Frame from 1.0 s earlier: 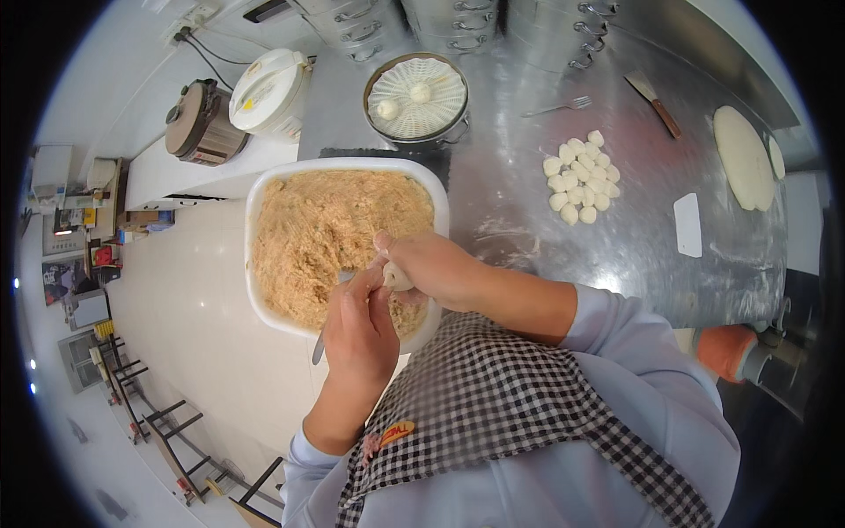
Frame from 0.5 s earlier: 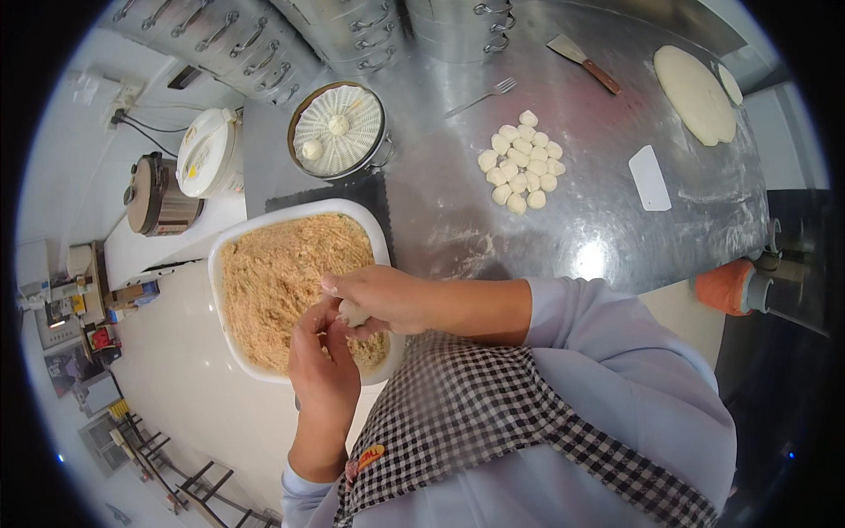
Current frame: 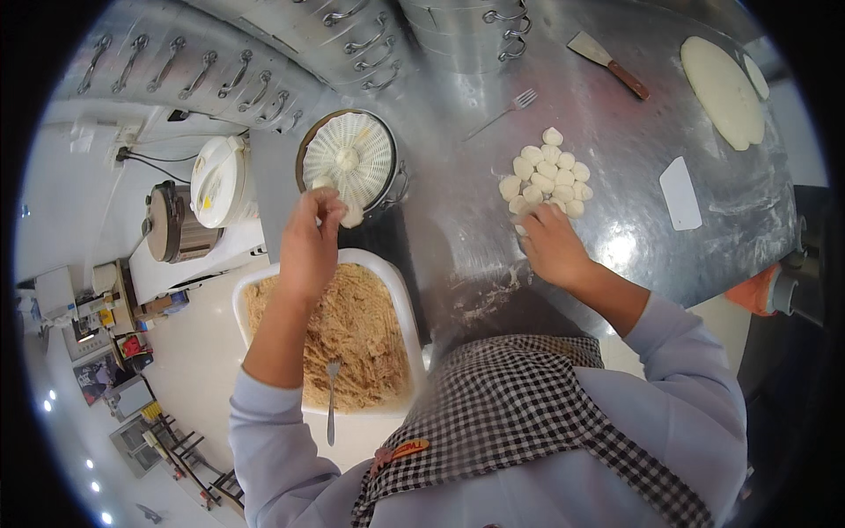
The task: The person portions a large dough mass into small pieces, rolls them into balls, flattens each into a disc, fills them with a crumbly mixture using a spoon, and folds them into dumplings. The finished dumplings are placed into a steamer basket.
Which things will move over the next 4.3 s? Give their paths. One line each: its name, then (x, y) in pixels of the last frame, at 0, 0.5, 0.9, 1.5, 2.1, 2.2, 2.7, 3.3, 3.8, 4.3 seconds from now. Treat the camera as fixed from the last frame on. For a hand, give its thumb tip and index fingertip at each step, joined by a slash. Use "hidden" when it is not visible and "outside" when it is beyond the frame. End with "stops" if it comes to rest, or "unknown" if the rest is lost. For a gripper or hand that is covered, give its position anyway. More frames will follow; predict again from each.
white filled dumpling: (350, 215) (344, 190) stops
small dough piece: (523, 227) (542, 239) (477, 270) (403, 385) (400, 359) (400, 354) (375, 374) (382, 336) (355, 381) (362, 360)
metal filling fork: (331, 400) (331, 400) (331, 400) (331, 400) (326, 375) (333, 366) (364, 399) (311, 363) (361, 392) (325, 394)
left hand: (339, 215)/(333, 200) (330, 189)/(330, 179) (375, 292)/(377, 276) (413, 384)/(410, 376) (336, 410)/(320, 380) (344, 406)/(330, 373) (360, 419)/(361, 400) (327, 401)/(312, 369) (351, 413)/(355, 397) (336, 412)/(330, 393)
right hand: (525, 238)/(516, 223) (538, 253)/(536, 240) (478, 262)/(481, 252) (415, 370)/(411, 360) (407, 335)/(393, 330) (406, 328)/(393, 324) (392, 373)/(371, 350) (389, 329)/(379, 307) (370, 346)/(350, 342) (373, 340)/(355, 326)

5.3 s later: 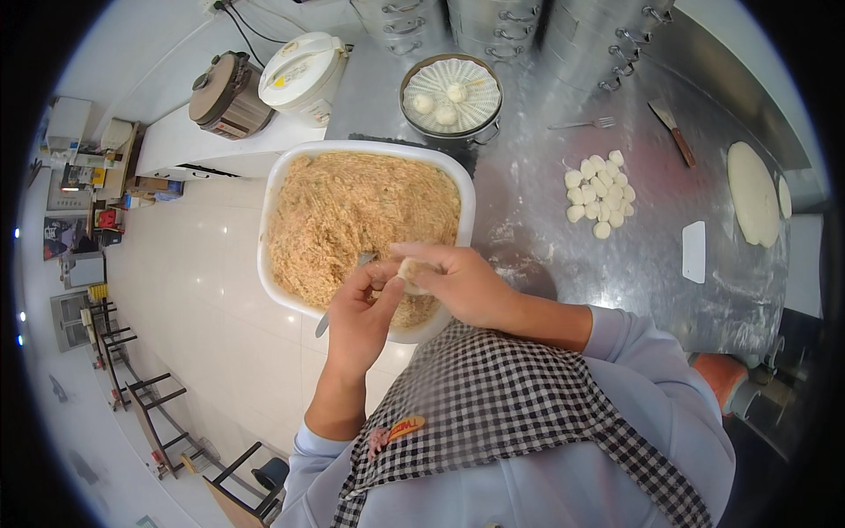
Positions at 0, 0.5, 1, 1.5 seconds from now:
right hand: (418, 281)/(396, 256) (421, 283)/(391, 235) (421, 281)/(397, 241) (424, 291)/(394, 249)

